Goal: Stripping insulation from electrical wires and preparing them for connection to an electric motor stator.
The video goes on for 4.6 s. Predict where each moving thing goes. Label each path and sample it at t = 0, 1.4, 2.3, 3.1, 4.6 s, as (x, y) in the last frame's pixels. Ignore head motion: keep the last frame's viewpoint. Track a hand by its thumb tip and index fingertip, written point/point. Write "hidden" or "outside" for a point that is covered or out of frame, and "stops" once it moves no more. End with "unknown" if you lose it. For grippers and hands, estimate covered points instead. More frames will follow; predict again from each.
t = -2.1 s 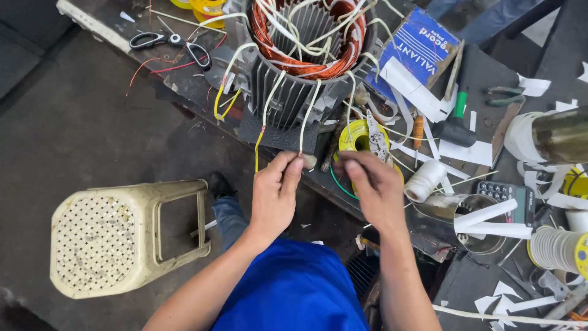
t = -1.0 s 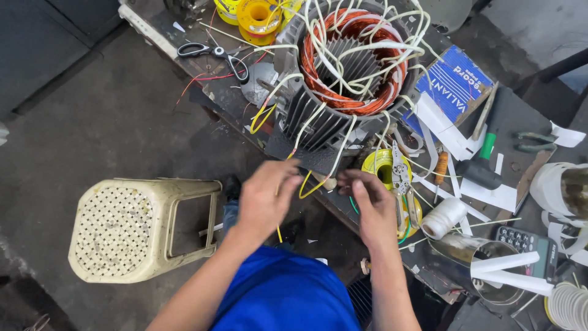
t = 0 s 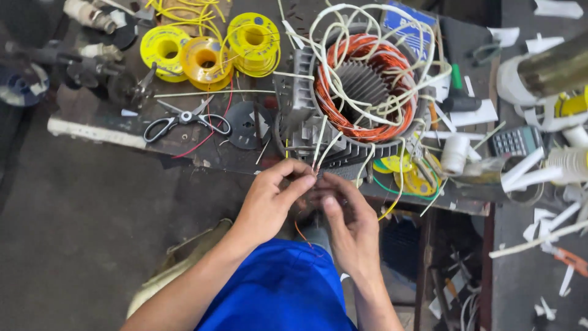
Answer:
metal wire stripper pliers: (420, 158) (420, 158) (420, 158) hidden (440, 156)
white-sleeved lead with long copper ends: (320, 143) (334, 129) (314, 130) stops
left hand: (314, 180)/(316, 176) (340, 205)/(352, 176) (155, 120)/(163, 121) (206, 32)/(219, 17) unknown
right hand: (326, 197)/(322, 177) (355, 262)/(344, 231) (417, 187)/(416, 186) (398, 246)/(416, 231) (433, 161)/(443, 144)

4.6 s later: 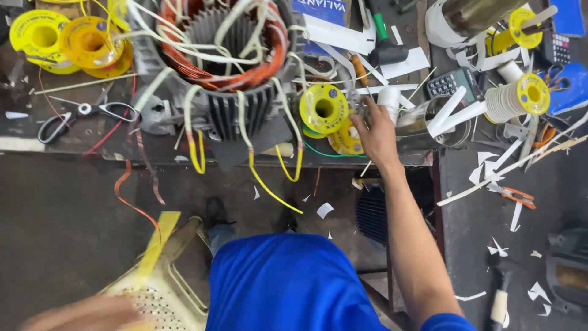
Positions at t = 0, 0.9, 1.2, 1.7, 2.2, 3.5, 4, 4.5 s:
metal wire stripper pliers: (359, 110) (422, 253) (416, 250) (406, 247) (398, 243) (399, 241) (378, 225) (357, 218)
short yellow insulated wire: hidden (383, 244) (386, 242) (386, 236) (380, 233) (325, 225) (324, 211) (368, 192)
right hand: (355, 118)/(365, 98) (395, 273)/(383, 240) (393, 271)/(383, 237) (388, 269)/(384, 233) (382, 259)/(380, 230) (388, 263)/(382, 228) (368, 227)/(361, 225) (347, 200)/(342, 197)

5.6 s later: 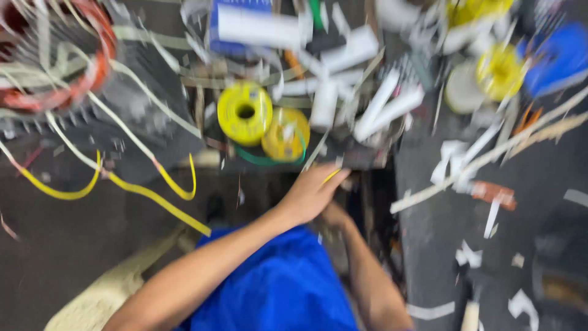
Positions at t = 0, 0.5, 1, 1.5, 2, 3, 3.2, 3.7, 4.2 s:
metal wire stripper pliers: hidden (295, 120) (283, 117) stops
short yellow insulated wire: (331, 176) (182, 207) (117, 231) (132, 247) (125, 216) (192, 224) (198, 208) (207, 201) (197, 202)
white-sleeved stator lead: (154, 97) (154, 97) (154, 97) (154, 97) (154, 97) (159, 108) (150, 109) (146, 114) (143, 124)
left hand: (347, 171)/(341, 181) (157, 194)/(175, 222) (96, 224)/(117, 249) (104, 237)/(118, 249) (190, 209)/(192, 218) (192, 177)/(199, 167) (199, 156)/(205, 150) (205, 160)/(215, 160) (201, 174)/(205, 166)
right hand: (307, 217)/(306, 212) (288, 147)/(302, 119) (241, 180)/(241, 170) (180, 231)/(182, 228) (182, 203)/(190, 204) (219, 167)/(214, 166) (219, 168)/(219, 168) (209, 175)/(206, 170) (210, 186)/(207, 179)

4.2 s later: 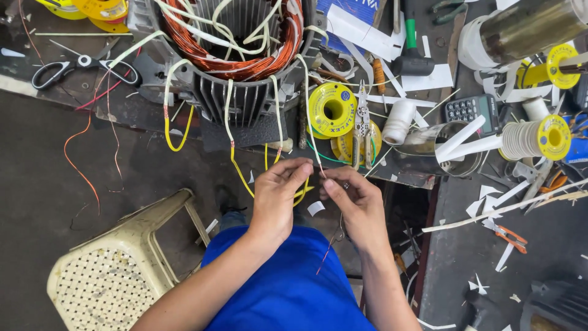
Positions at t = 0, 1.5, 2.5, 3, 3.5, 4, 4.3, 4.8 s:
short yellow insulated wire: (301, 191) (317, 216) (323, 215) (327, 206) (347, 195) (355, 197) (357, 206) (362, 180)
white-sleeved stator lead: (308, 112) (308, 106) (308, 105) (310, 104) (314, 106) (309, 84) stops
left hand: (309, 165)/(308, 158) (326, 170)/(325, 165) (327, 167)/(327, 161) (330, 161)/(329, 154) (323, 167)/(324, 155) (342, 153)/(335, 154) (349, 152)/(335, 151) (353, 156)/(339, 151)
right hand: (327, 181)/(322, 174) (331, 181)/(323, 168) (335, 180)/(326, 169) (326, 170)/(330, 164) (333, 168)/(338, 166) (337, 169)/(340, 169) (345, 165)/(349, 161) (346, 166)/(350, 158)

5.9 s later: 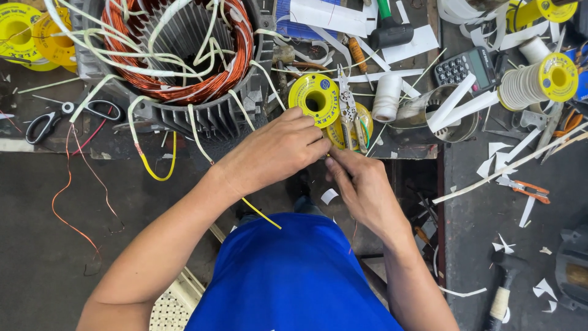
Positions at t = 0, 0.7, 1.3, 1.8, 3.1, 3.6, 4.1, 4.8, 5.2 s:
short yellow insulated wire: hidden hidden hidden (345, 190) (378, 200) (364, 201) (366, 212) (364, 220) (394, 221)
left hand: (328, 146)/(317, 150) (329, 148)/(322, 150) (328, 151)/(322, 153) (331, 150)/(325, 151) (330, 148)/(324, 151) (328, 148)/(320, 152) (324, 153)/(322, 157) (321, 156)/(313, 161) (323, 159)/(320, 160)
right hand: (328, 161)/(320, 162) (329, 160)/(326, 152) (333, 160)/(328, 151) (335, 159)/(332, 152) (383, 174)/(384, 156) (362, 204)/(351, 192) (346, 140)/(337, 136) (328, 151)/(326, 155) (321, 147)/(320, 150)

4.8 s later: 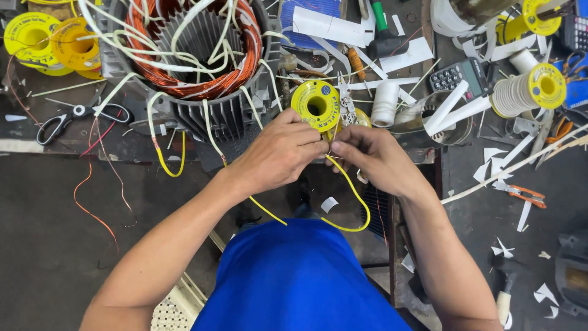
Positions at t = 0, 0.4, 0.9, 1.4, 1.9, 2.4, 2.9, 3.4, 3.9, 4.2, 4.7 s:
short yellow insulated wire: (367, 213) (395, 211) (399, 184) (436, 160) (414, 172) (414, 150) (420, 142) (405, 128) (335, 218) (323, 217) (311, 214)
white-sleeved stator lead: (274, 85) (275, 85) (277, 79) (279, 76) (279, 85) (275, 85) (273, 88) (271, 87) (271, 97) (272, 117) (270, 108)
left hand: (325, 152)/(318, 157) (328, 153)/(324, 156) (337, 132)/(342, 133) (350, 116)/(359, 114) (341, 122)/(348, 120) (326, 126)/(330, 131) (322, 126)/(326, 129) (318, 135)/(311, 147) (305, 154)/(302, 154) (285, 178)/(291, 169) (282, 162)/(291, 164)
right hand: (331, 148)/(330, 152) (324, 145)/(324, 148) (408, 159)/(410, 141) (344, 124)/(349, 104) (346, 145)/(346, 141) (343, 113)/(343, 115) (333, 128)/(335, 128) (326, 116)/(328, 119) (313, 142)/(313, 143) (313, 148)/(312, 148) (296, 157)/(297, 158)

